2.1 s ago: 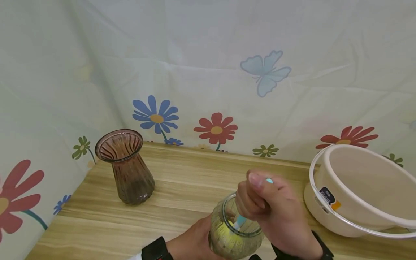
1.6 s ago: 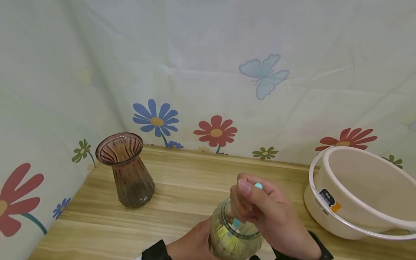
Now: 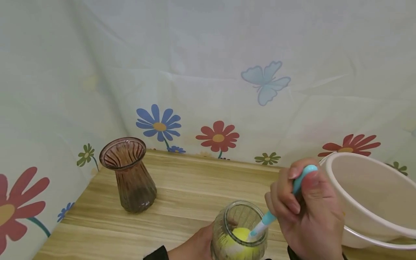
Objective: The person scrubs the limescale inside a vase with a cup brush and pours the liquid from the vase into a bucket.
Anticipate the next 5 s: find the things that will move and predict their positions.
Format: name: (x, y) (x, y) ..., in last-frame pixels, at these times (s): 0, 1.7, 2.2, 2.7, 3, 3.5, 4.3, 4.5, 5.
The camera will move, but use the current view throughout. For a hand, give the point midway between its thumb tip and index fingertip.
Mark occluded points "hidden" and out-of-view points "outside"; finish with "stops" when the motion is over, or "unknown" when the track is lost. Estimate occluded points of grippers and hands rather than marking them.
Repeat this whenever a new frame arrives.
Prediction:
blue-handled cup brush with yellow sponge: (270, 216) (257, 217) (271, 215) (276, 219) (269, 221) (249, 219) (239, 219) (240, 219) (253, 212)
right hand: (301, 173) (276, 190) (312, 185) (324, 181) (300, 182) (258, 183) (235, 193) (237, 195) (276, 182)

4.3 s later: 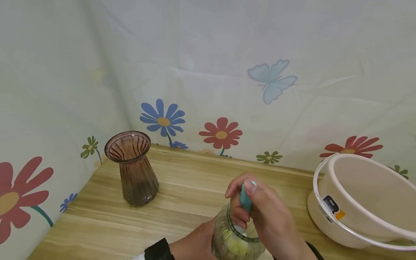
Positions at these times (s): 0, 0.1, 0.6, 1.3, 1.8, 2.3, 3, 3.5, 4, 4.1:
blue-handled cup brush with yellow sponge: (243, 214) (244, 215) (258, 209) (268, 212) (253, 211) (244, 215) (260, 210) (268, 216) (253, 218) (251, 218)
right hand: (240, 189) (242, 191) (281, 180) (287, 175) (261, 182) (244, 192) (281, 191) (300, 203) (273, 201) (268, 200)

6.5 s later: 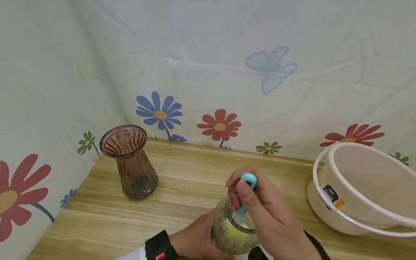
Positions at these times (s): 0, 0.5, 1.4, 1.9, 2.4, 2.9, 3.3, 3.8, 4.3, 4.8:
blue-handled cup brush with yellow sponge: (242, 207) (237, 210) (249, 208) (257, 207) (242, 208) (239, 207) (252, 202) (268, 206) (256, 205) (240, 205)
right hand: (238, 183) (230, 189) unknown

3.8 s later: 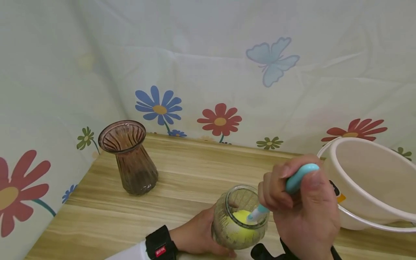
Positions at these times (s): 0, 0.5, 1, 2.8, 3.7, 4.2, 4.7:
blue-handled cup brush with yellow sponge: (268, 203) (256, 202) (240, 202) (249, 205) (247, 201) (264, 199) (251, 201)
right hand: (297, 174) (268, 168) (234, 178) (261, 177) (254, 176) (291, 172) (265, 174)

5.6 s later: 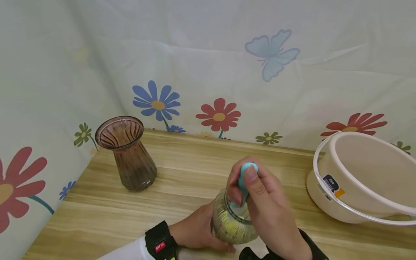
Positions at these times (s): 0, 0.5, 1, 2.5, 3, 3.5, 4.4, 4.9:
blue-handled cup brush with yellow sponge: (240, 198) (259, 193) (247, 198) (253, 199) (254, 199) (254, 199) (245, 199) (247, 198)
right hand: (241, 175) (283, 170) (265, 181) (273, 182) unknown

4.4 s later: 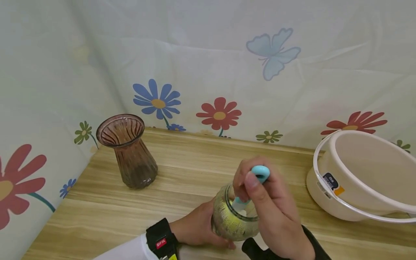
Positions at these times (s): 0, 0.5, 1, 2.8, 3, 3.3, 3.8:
blue-handled cup brush with yellow sponge: (245, 196) (247, 195) (249, 195) hidden (250, 196) (239, 197) (235, 199)

